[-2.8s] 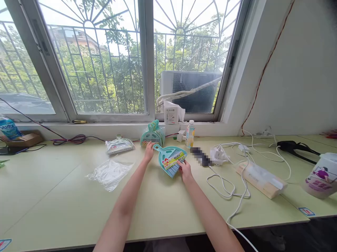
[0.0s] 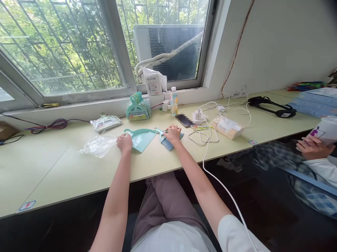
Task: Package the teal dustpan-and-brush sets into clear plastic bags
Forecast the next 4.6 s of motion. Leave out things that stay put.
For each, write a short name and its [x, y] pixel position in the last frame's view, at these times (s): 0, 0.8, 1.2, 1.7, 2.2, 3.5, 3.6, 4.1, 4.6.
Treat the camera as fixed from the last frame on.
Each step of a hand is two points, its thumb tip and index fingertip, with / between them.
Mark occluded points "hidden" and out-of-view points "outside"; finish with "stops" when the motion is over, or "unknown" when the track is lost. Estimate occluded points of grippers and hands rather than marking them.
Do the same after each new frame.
teal dustpan: [141, 139] [156, 140] [161, 139] [162, 139] [164, 138] [145, 131] [143, 132] [145, 131] [146, 130]
teal hand brush: [167, 139] [161, 135] [162, 137] [162, 138] [164, 140] [143, 133] [143, 134] [144, 133] [147, 132]
colorful label card: [201, 128] [201, 128] [201, 128] [201, 128] [201, 128] [146, 130] [144, 132] [146, 132] [148, 130]
left hand: [128, 135]/[126, 135] [146, 137]/[147, 140] [147, 140]/[149, 133] [145, 140]/[151, 138] [147, 135]/[142, 127] [140, 132]/[141, 130] [140, 132]/[140, 130] [144, 136]/[140, 132] [145, 136]/[144, 130]
right hand: [164, 132]/[166, 131] [160, 133]/[162, 133] [157, 136]/[158, 136] [156, 137]/[157, 137] [157, 135]/[160, 135] [144, 136]/[143, 132] [144, 138]/[143, 133] [146, 137]/[145, 133] [153, 132]/[152, 128]

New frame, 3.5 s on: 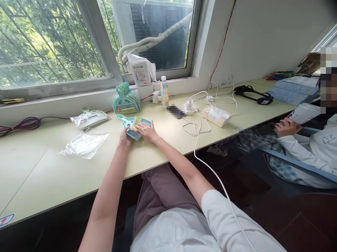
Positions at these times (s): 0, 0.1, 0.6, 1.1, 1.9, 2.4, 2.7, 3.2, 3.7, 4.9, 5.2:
teal dustpan: [135, 125] [133, 126] [135, 124] [136, 123] [136, 123] [137, 122] [139, 121] [137, 122] [139, 122] [143, 124] [139, 129]
teal hand brush: [133, 127] [133, 128] [134, 127] [137, 126] [137, 126] [138, 125] [140, 124] [138, 124] [140, 124] [143, 125] [139, 130]
colorful label card: [136, 124] [134, 126] [136, 125] [139, 124] [139, 126] [139, 126] [140, 126] [139, 126] [142, 125] [146, 126] [143, 131]
clear plastic bag: [85, 145] [85, 145] [85, 145] [85, 145] [85, 145] [85, 145] [85, 145] [85, 145] [85, 145] [115, 130] [113, 127]
left hand: [129, 126]/[130, 124] [130, 126]/[130, 124] [134, 130]/[130, 126] [136, 130]/[134, 124] [136, 129]/[132, 126] [136, 128]/[132, 125] [138, 128]/[134, 124] [137, 129]/[134, 124] [136, 127]/[133, 121] [123, 133]/[124, 133] [111, 130]/[112, 130]
right hand: [135, 130]/[133, 126] [135, 132]/[133, 127] [137, 130]/[136, 127] [144, 125]/[143, 121] [145, 124]/[145, 123] [147, 123]/[152, 116] [144, 126]/[145, 123] [143, 127]/[144, 124] [144, 127]/[146, 125] [148, 128]/[149, 125] [145, 131]/[145, 128]

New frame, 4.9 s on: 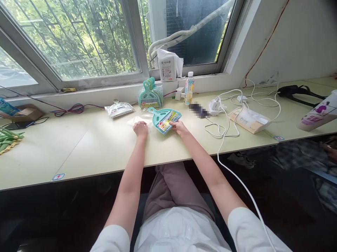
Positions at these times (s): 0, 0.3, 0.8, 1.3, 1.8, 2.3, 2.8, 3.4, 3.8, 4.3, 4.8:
teal dustpan: [165, 118] [160, 123] [158, 124] [160, 117] [162, 112] [161, 114] [163, 113] stops
teal hand brush: [165, 120] [161, 124] [159, 124] [161, 118] [163, 114] [162, 116] [164, 115] stops
clear plastic bag: [140, 121] [139, 118] [138, 109] [149, 98] [155, 99] [154, 104] [155, 103] [156, 103] stops
left hand: [146, 125]/[146, 125] [136, 121]/[137, 121] [142, 118]/[143, 117] [134, 113]/[132, 113] [154, 119]/[158, 118] [156, 119]/[158, 117] [161, 122]/[161, 118] [160, 120]/[161, 117] [153, 116]/[158, 115] [155, 117]/[159, 117] [159, 116]/[148, 110]
right hand: [169, 123]/[171, 120] [166, 126]/[167, 123] [163, 126]/[164, 123] [164, 120]/[166, 119] [165, 119]/[167, 118] [165, 120]/[170, 117] [167, 118]/[173, 116] stops

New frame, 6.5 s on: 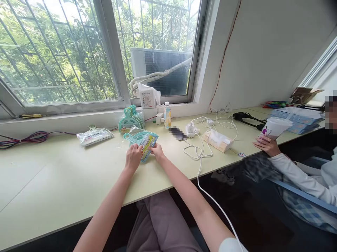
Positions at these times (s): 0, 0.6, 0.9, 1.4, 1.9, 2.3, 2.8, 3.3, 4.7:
teal dustpan: [144, 143] [137, 146] [136, 147] [136, 149] [144, 139] [147, 137] [145, 137] [146, 135] [136, 140]
teal hand brush: [145, 145] [138, 147] [137, 148] [137, 149] [145, 141] [148, 139] [147, 139] [148, 137] [136, 141]
colorful label card: [147, 147] [144, 147] [144, 148] [144, 149] [148, 144] [151, 141] [150, 142] [150, 140] [138, 144]
clear plastic bag: [141, 141] [135, 143] [134, 144] [134, 146] [141, 135] [146, 135] [146, 135] [146, 134] [136, 141]
left hand: [139, 151]/[143, 148] [140, 150]/[142, 142] [141, 149]/[142, 141] [142, 150]/[143, 142] [131, 144]/[117, 139] [147, 149]/[148, 144] [139, 145]/[143, 141] [143, 147]/[148, 141] [131, 149]/[133, 144]
right hand: [146, 147]/[149, 144] [141, 150]/[144, 146] [141, 150]/[144, 147] [141, 152]/[143, 148] [148, 144]/[150, 142] [152, 142]/[154, 140] [150, 143]/[152, 140] [151, 142]/[153, 139] [156, 143]/[154, 138]

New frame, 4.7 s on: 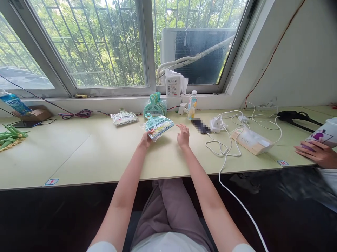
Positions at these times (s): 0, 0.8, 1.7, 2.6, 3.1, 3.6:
teal dustpan: [158, 125] [167, 131] [161, 129] [137, 116] [120, 117] [122, 116]
teal hand brush: [159, 127] [167, 133] [161, 131] [137, 116] [120, 118] [122, 117]
colorful label card: [161, 130] [168, 138] [160, 135] [139, 118] [120, 122] [122, 119]
clear plastic bag: [159, 127] [167, 134] [161, 131] [137, 116] [121, 118] [123, 117]
left hand: [154, 133]/[155, 129] [160, 135]/[164, 135] [152, 133]/[151, 133] [137, 125]/[140, 121] [125, 125]/[129, 122] [131, 119]/[133, 115]
right hand: [178, 131]/[176, 126] [175, 133]/[177, 130] [170, 135]/[175, 133] [167, 127]/[162, 130] [166, 128]/[159, 136] [165, 128]/[160, 135]

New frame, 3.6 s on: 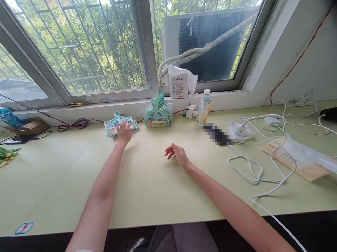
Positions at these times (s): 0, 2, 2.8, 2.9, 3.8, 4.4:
teal dustpan: [119, 125] [112, 128] stops
teal hand brush: [119, 127] [113, 131] stops
clear plastic bag: [120, 127] [113, 131] stops
teal dustpan: [157, 115] [157, 147] [163, 146] [162, 145] [170, 152] [180, 146]
teal hand brush: [157, 117] [158, 152] [164, 151] [164, 150] [171, 157] [182, 151]
colorful label card: [157, 122] [162, 156] [168, 160] [168, 156] [177, 163] [185, 154]
clear plastic bag: [157, 118] [158, 153] [166, 154] [166, 153] [174, 164] hidden
left hand: [130, 129]/[132, 123] [153, 154]/[152, 149] [158, 158]/[151, 146] [157, 157]/[150, 145] [155, 153]/[158, 155] unknown

